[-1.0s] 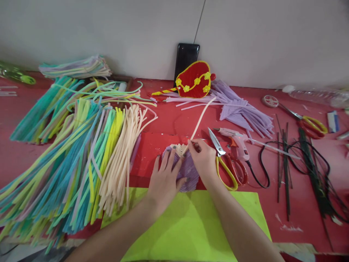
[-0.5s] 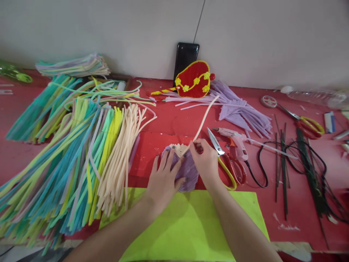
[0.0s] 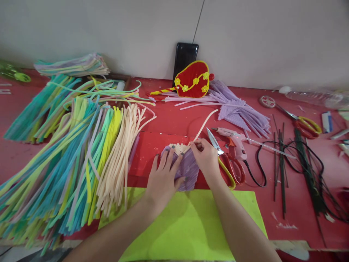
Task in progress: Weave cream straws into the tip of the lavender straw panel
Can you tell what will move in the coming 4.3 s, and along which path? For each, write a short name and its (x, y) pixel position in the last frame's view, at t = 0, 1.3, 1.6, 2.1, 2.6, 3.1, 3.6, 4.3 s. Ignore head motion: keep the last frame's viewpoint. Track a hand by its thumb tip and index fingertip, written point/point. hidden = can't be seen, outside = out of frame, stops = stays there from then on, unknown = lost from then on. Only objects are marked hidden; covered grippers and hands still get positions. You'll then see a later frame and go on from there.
right hand: (192, 143)/(192, 146) (193, 142)/(194, 144) (196, 141)/(196, 138) (194, 139)/(194, 142) (193, 141)/(192, 143) (194, 142)/(193, 145) (194, 142)/(192, 144) (192, 142)/(195, 146)

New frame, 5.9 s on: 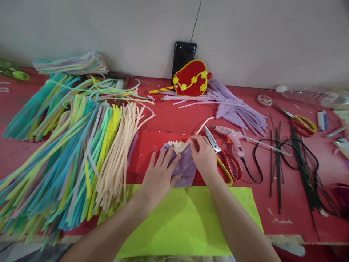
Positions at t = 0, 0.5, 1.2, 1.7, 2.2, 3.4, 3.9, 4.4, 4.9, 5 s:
left hand: (179, 173)/(180, 156) (179, 174)/(178, 155) (178, 175)/(180, 157) (178, 176)/(179, 158) (178, 175)/(179, 157) (177, 169)/(178, 157) (170, 152)/(170, 142) (167, 146)/(169, 143) (165, 145)/(167, 145) (165, 145)/(166, 146)
right hand: (192, 141)/(189, 140) (191, 142)/(189, 142) (191, 140)/(190, 140) (191, 138)/(191, 140) (192, 138)/(191, 140) (183, 146)/(180, 146) (180, 152)/(179, 146) stops

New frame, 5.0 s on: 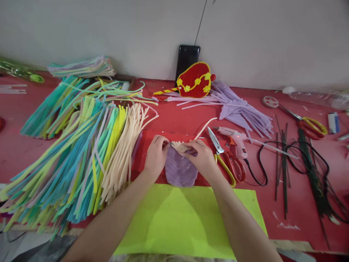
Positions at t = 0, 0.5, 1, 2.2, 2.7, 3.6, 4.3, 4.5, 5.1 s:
left hand: (168, 144)/(169, 145) (167, 144)/(170, 145) (168, 144)/(171, 141) (177, 164)/(180, 151) (176, 164)/(177, 150) (174, 162)/(175, 150) stops

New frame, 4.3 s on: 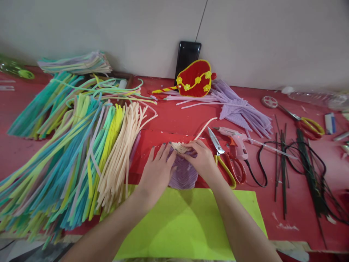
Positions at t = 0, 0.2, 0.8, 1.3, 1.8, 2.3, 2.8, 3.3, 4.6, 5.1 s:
pink hot glue gun: (237, 140) (237, 140) (237, 140) (237, 140) (237, 140) (237, 140) (237, 140) (237, 140) (238, 136) (229, 138)
left hand: (174, 164)/(176, 151) (173, 163)/(177, 151) (174, 163)/(175, 149) (182, 171)/(179, 153) (180, 171)/(181, 154) (181, 172)/(182, 156) (180, 172)/(182, 156) (180, 172)/(182, 155) (179, 157)/(177, 153) (178, 154)/(179, 150)
right hand: (182, 153)/(182, 148) (182, 153)/(182, 148) (182, 153)/(182, 148) (183, 153)/(182, 148) (185, 152)/(184, 147) (195, 142)/(193, 140) (192, 143)/(191, 140) (193, 142)/(189, 141) (239, 143)/(239, 143) (228, 146)/(231, 143)

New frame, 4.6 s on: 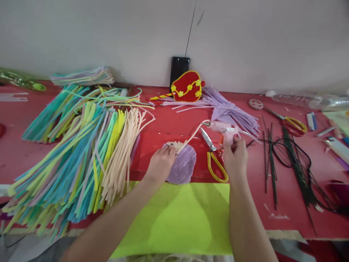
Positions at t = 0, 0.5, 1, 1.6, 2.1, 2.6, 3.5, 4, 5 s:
long bent cream straw: (191, 136) (192, 136) (182, 132) stops
pink hot glue gun: (227, 134) (219, 136) (219, 136) (209, 146) (206, 147) (206, 147) (208, 146) (211, 145) (214, 143)
left hand: (175, 154)/(174, 151) (174, 151)/(175, 149) (173, 147)/(174, 143) (180, 169)/(179, 156) stops
right hand: (226, 139)/(228, 140) (218, 143)/(222, 141) (218, 143)/(222, 140) (202, 156)/(213, 150) (203, 156)/(210, 151) (204, 157)/(210, 152) (207, 156)/(212, 152) (208, 155)/(214, 151) (211, 154)/(217, 149)

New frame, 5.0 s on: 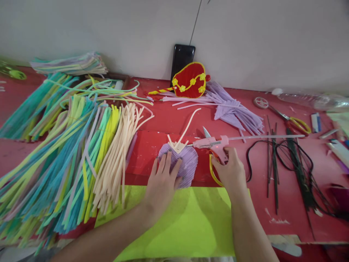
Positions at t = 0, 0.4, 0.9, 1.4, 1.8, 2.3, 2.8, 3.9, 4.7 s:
pink hot glue gun: (217, 145) (224, 143) (220, 144) (214, 145) (196, 145) (196, 145) (196, 146) (201, 149) (205, 150)
left hand: (180, 174)/(180, 160) (180, 175)/(177, 158) (174, 161)/(177, 152) (171, 165)/(167, 150) stops
right hand: (213, 157)/(220, 151) (216, 155)/(226, 151) (214, 155)/(224, 152) (206, 155)/(218, 151) (192, 156)/(199, 152) (192, 155)/(199, 151) (194, 156)/(199, 152) (199, 159)/(204, 157) (205, 162)/(208, 159)

